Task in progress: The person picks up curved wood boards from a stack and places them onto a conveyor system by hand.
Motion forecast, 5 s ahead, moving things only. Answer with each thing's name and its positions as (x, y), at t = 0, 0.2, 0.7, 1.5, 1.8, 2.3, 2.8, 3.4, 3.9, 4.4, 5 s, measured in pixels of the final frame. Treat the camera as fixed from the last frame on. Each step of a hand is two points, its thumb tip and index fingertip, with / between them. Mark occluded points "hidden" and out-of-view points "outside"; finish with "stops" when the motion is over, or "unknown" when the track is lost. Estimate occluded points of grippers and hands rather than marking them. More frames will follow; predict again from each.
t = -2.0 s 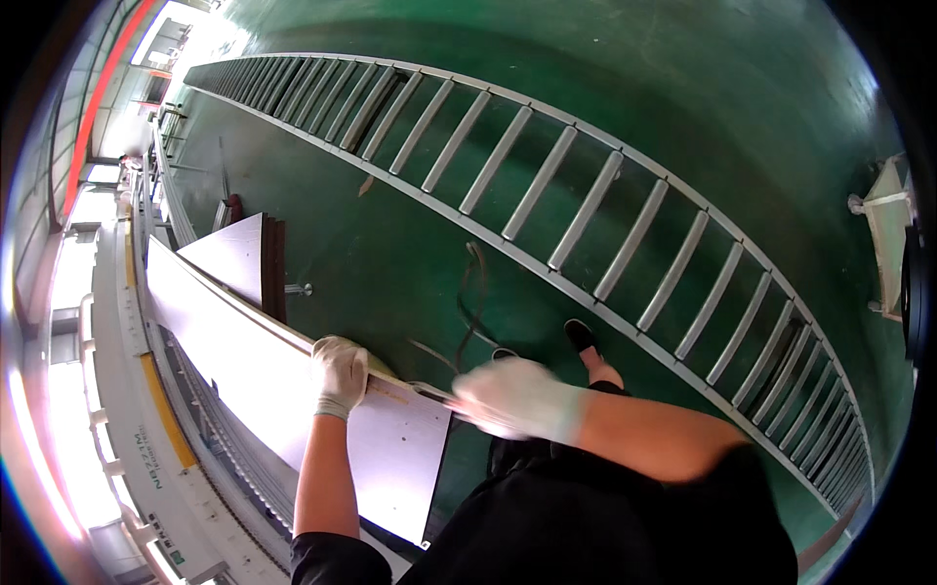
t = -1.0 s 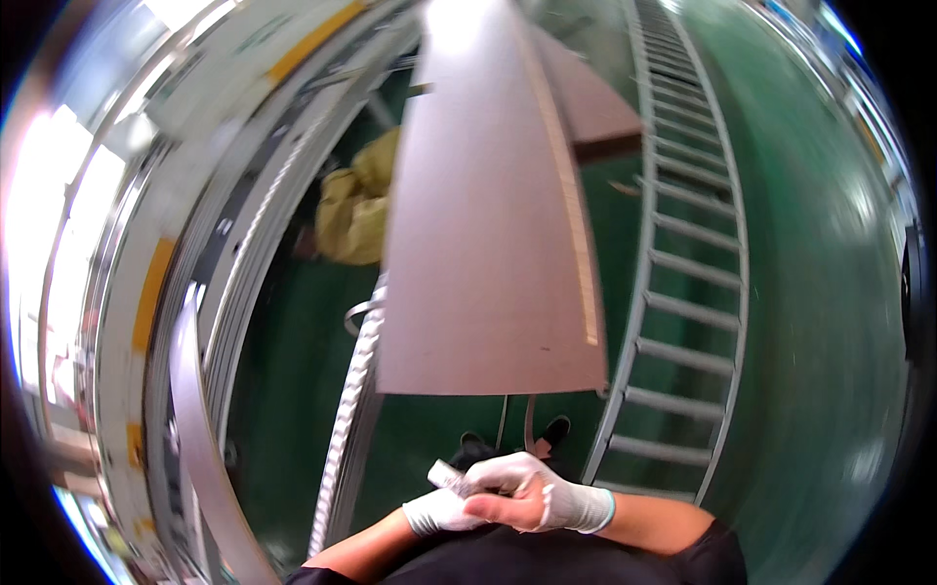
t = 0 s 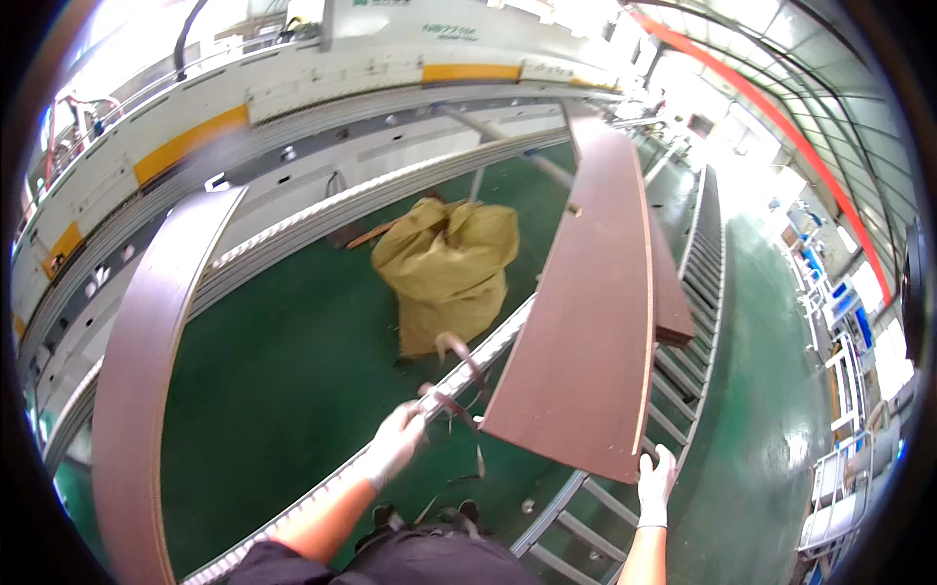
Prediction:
long brown board with notch: (608, 227) (603, 221) (592, 235) (477, 372) (419, 442) (372, 522) (441, 447) (390, 467) (311, 510) (202, 516) (159, 529)
thin brown edge banding strip: (461, 373) (450, 367) (419, 391) stops
left hand: (423, 420)/(422, 408) (450, 470)/(444, 460) (529, 465)/(532, 467) outside outside outside (326, 450)/(318, 455) (276, 455)/(270, 476) (182, 526)/(191, 550) unknown
right hand: (647, 459)/(662, 445) (617, 437)/(619, 436) (585, 429)/(578, 439) (548, 421)/(524, 418) (574, 389)/(553, 389) (552, 450)/(528, 454) (524, 490)/(508, 487) (568, 389)/(550, 386) (501, 412)/(482, 407) (305, 448)/(295, 446) (238, 455)/(240, 458)

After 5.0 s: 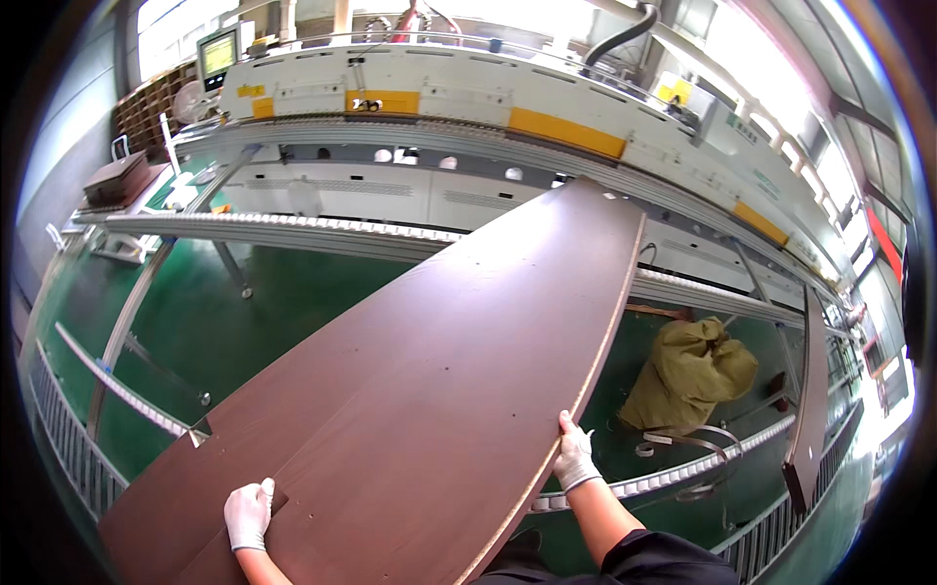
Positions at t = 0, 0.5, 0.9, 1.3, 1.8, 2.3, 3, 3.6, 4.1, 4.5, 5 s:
long brown board with notch: (432, 417) (403, 376) (436, 335) (479, 301) (724, 294) stops
left hand: (266, 481)/(261, 505) (276, 423)/(263, 404) (291, 406)/(265, 385) (405, 422)/(376, 393) (637, 474)/(634, 455) (732, 473)/(742, 460) (764, 472)/(758, 453) (775, 467)/(763, 455) (760, 453)/(756, 454) stops
right hand: (565, 411)/(553, 413) (507, 398)/(516, 396) (496, 428)/(499, 416) (639, 499)/(642, 488) (666, 540)/(664, 535) (725, 536)/(723, 535) (790, 516)/(798, 516) (786, 521)/(782, 523) (774, 527)/(776, 527) (777, 513)/(787, 513) (781, 518)/(786, 525)

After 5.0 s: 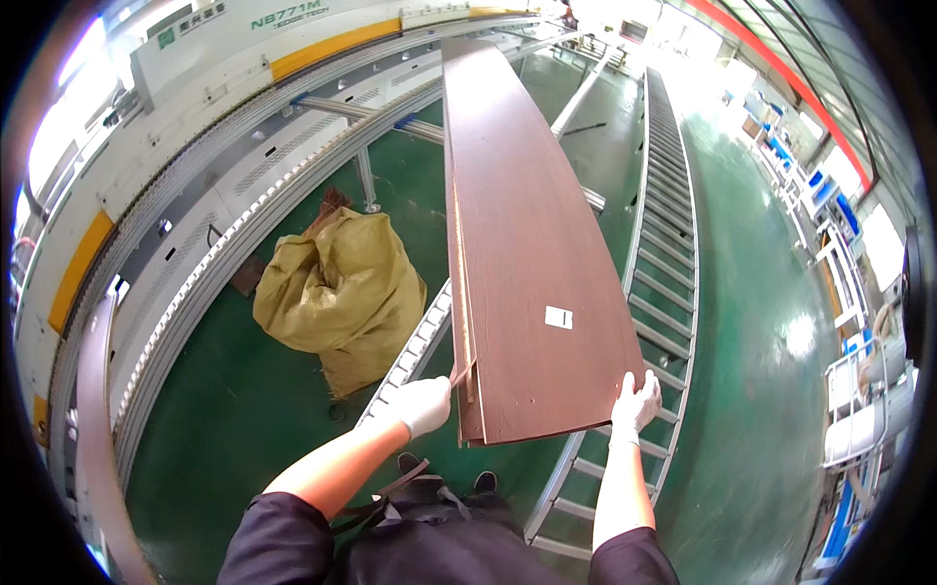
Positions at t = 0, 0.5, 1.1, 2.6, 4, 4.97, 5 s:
long brown board with white label: (515, 175) (528, 204) (502, 185) (570, 268) (524, 217) (463, 213) (473, 220)
thin brown edge banding strip: (463, 373) (474, 425) (487, 419) (460, 480) (427, 240) (446, 322) (454, 332)
left hand: (447, 396)/(437, 397) (434, 436)/(431, 430) (477, 429)/(462, 429) (445, 469)/(434, 469) (420, 262)/(397, 249) (427, 354)/(419, 362) (431, 366)/(422, 373)
right hand: (630, 376)/(651, 372) (631, 410)/(651, 397) (612, 428)/(642, 437) (646, 519)/(640, 514) (652, 523)/(671, 523) (570, 424)/(596, 393) (579, 432)/(606, 400)

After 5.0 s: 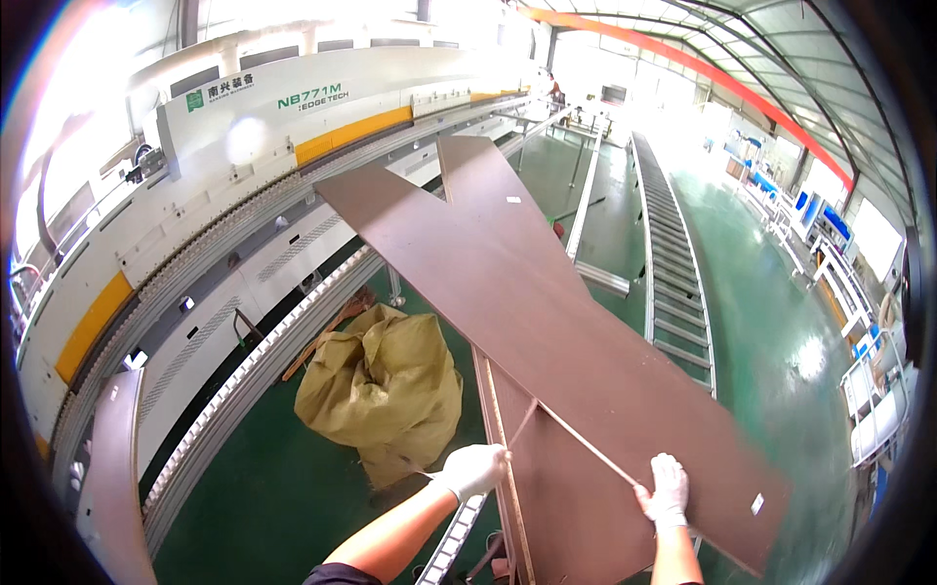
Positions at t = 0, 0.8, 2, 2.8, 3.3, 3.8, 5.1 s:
long brown board with white label: (534, 322) (418, 368) (391, 358) (350, 379) (332, 450) (331, 472) (299, 475)
thin brown edge banding strip: (523, 424) (587, 500) (301, 520) (368, 497) outside (445, 572) hidden
left hand: (509, 457)/(498, 465) (579, 519)/(575, 527) (308, 539)/(296, 524) (306, 433)/(314, 433) (388, 558)/(395, 545) (430, 582)/outside unknown
right hand: (635, 492)/(655, 460) (592, 497)/(592, 462) (617, 410)/(636, 393) (614, 419)/(630, 401) (631, 426)/(642, 405) (590, 441)/(598, 423) (471, 499)/(474, 471)

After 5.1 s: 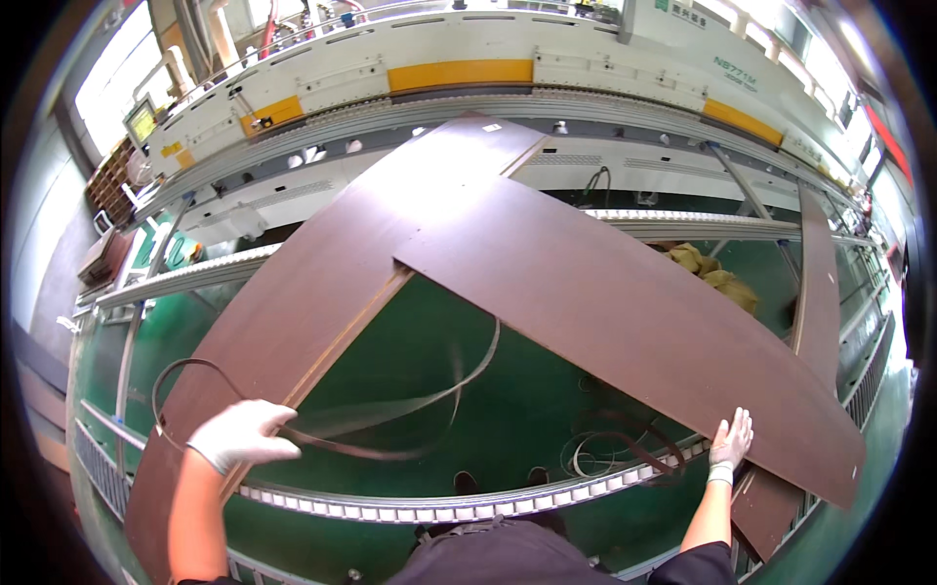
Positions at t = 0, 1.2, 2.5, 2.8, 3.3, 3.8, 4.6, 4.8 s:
long brown board with white label: (622, 314) (606, 294) (681, 347) (680, 350) (635, 316) (663, 392) (707, 439) (695, 427)
thin brown edge banding strip: (344, 439) (240, 482) hidden hidden hidden hidden hidden hidden
left hand: (295, 453)/(289, 419) (61, 434)/(66, 415) (537, 478)/(532, 464) (555, 444)/(557, 431) (609, 371)/(627, 352) (483, 408)/(504, 388) (656, 343)/(628, 345) (659, 344)/(630, 346)
right hand: (724, 425)/(741, 409) (615, 380)/(623, 331) (712, 455)/(713, 445) (755, 443)/(750, 441) (744, 446)/(729, 439) (669, 481)/(647, 486) (687, 523)/(666, 527) (683, 522)/(662, 525)

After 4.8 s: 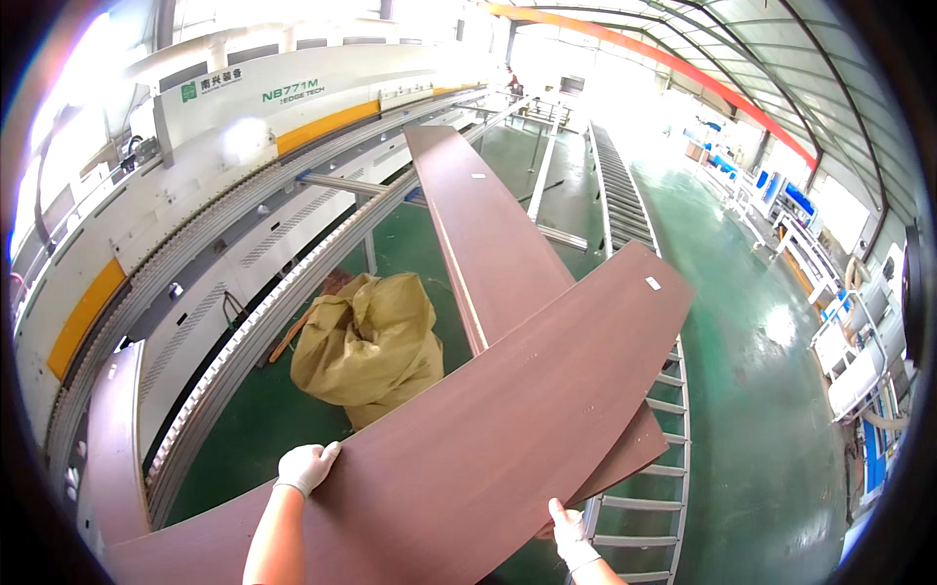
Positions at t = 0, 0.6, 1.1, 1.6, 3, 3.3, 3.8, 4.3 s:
long brown board with white label: (454, 453) (457, 445) (365, 567) (414, 526) (305, 524) (265, 549) outside hidden
left hand: (336, 446)/(324, 465) (340, 438)/(328, 454) (288, 496)/(285, 511) (251, 518)/(249, 536) outside unknown
right hand: (551, 501)/(541, 515) (550, 477)/(537, 490) (551, 529)/(536, 528) (570, 481)/(550, 482) (383, 459)/(377, 464) (348, 477)/(342, 481) (275, 542)/(272, 546) (253, 577)/(253, 580)

